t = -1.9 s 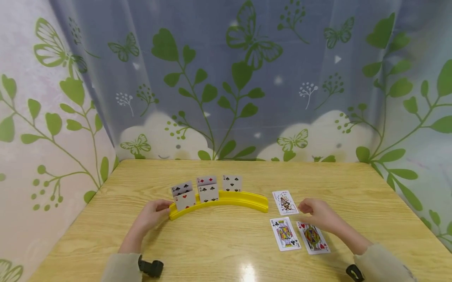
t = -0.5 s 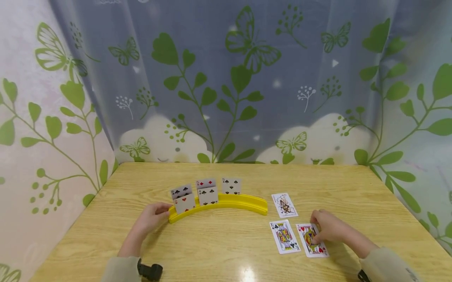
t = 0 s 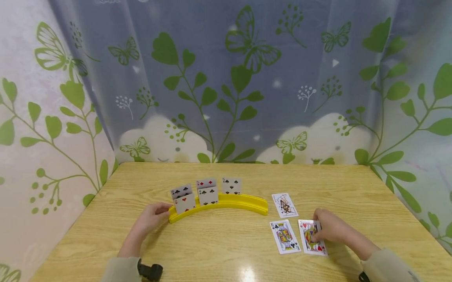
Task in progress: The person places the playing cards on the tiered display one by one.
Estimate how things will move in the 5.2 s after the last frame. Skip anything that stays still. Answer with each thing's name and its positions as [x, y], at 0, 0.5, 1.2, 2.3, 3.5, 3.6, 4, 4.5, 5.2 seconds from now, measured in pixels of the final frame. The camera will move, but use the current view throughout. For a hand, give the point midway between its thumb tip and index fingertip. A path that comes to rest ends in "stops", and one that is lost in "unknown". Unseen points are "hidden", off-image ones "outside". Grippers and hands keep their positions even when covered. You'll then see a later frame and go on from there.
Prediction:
jack of hearts playing card: [312, 237] [314, 232] [312, 222] [262, 204] [235, 195] stops
right hand: [308, 226] [311, 218] [313, 207] [267, 192] [242, 188] stops

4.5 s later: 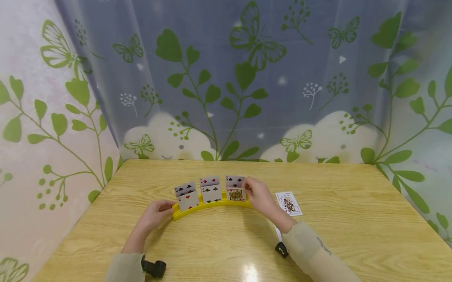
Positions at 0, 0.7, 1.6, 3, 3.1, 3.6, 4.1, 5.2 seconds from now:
right hand: [243, 187] [243, 185] [245, 186] [284, 195] [286, 196] [291, 199] [290, 200] [285, 202]

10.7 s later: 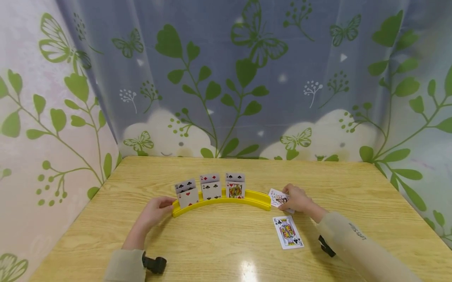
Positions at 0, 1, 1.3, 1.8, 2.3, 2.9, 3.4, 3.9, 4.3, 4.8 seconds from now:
joker playing card: [282, 201] [288, 196] [287, 185] [272, 176] [260, 182] stops
right hand: [279, 197] [289, 186] [290, 179] [277, 178] [267, 185] [266, 186] [270, 190] [284, 209] [287, 217] [285, 220]

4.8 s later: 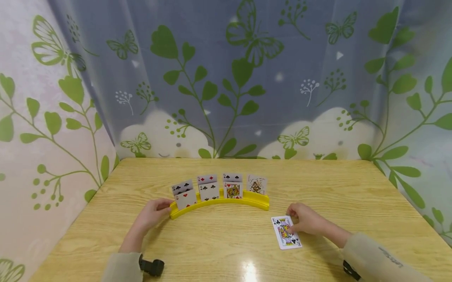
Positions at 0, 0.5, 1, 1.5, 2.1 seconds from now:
king of clubs playing card: [286, 232] [286, 227] [281, 219] [268, 198] [259, 193]
right hand: [284, 220] [285, 213] [285, 202] [279, 191] [268, 188]

